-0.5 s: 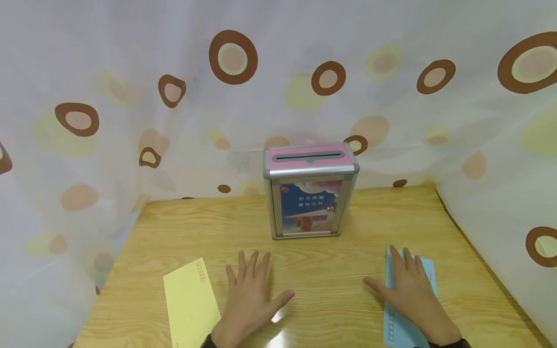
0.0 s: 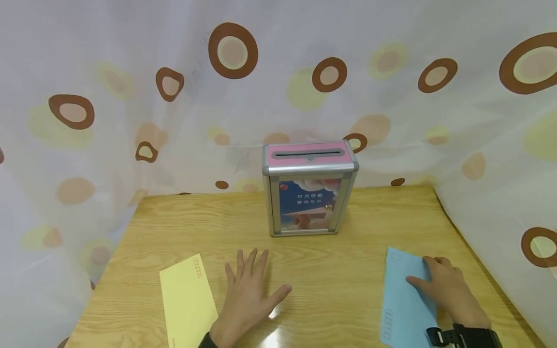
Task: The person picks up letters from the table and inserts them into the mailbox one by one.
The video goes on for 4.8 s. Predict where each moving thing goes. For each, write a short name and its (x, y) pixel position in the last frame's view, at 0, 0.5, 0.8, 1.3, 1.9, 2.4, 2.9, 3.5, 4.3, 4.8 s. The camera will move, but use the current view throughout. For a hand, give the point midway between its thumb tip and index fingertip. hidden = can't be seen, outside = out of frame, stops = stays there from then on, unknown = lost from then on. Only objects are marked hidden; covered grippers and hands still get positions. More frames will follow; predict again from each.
blue envelope: (407, 299) (374, 306) (364, 307) (333, 304) (319, 289) (316, 266) (317, 249) (316, 216) (324, 165) (327, 138)
left hand: (285, 264) (292, 271) (300, 286) (307, 299) (308, 295) (305, 281) (308, 258) (295, 223) (293, 164) (282, 137)
right hand: (415, 265) (388, 270) (377, 270) (350, 261) (346, 245) (345, 237) (345, 221) (355, 201) (387, 159) (391, 133)

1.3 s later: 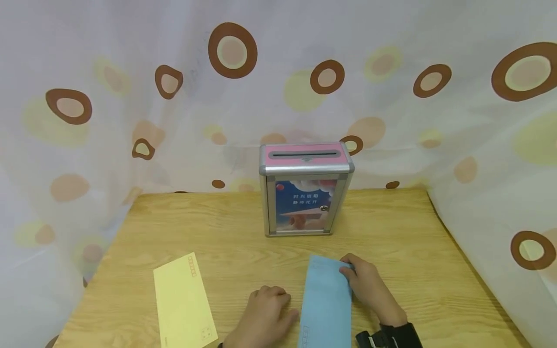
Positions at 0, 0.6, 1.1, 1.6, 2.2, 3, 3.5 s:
blue envelope: (326, 304) (313, 288) (311, 265) (312, 247) (312, 214) (320, 163) (324, 136)
left hand: (301, 299) (302, 295) (299, 281) (303, 258) (290, 222) (290, 163) (280, 136)
right hand: (344, 262) (340, 245) (340, 236) (340, 220) (350, 200) (381, 159) (386, 134)

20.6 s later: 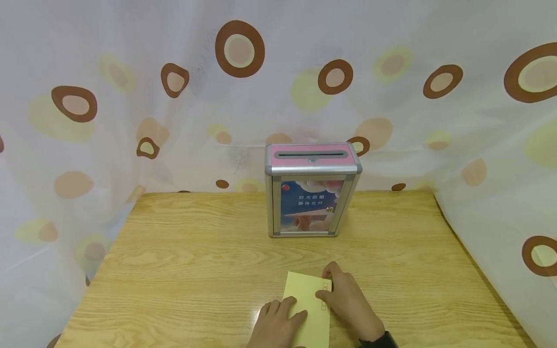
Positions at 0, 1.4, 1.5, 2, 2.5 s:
yellow envelope: (306, 317) (305, 289) (304, 284) (302, 235) hidden
left hand: (316, 322) (290, 296) (290, 294) (282, 247) unknown
right hand: (324, 280) (333, 240) (331, 238) (335, 204) unknown

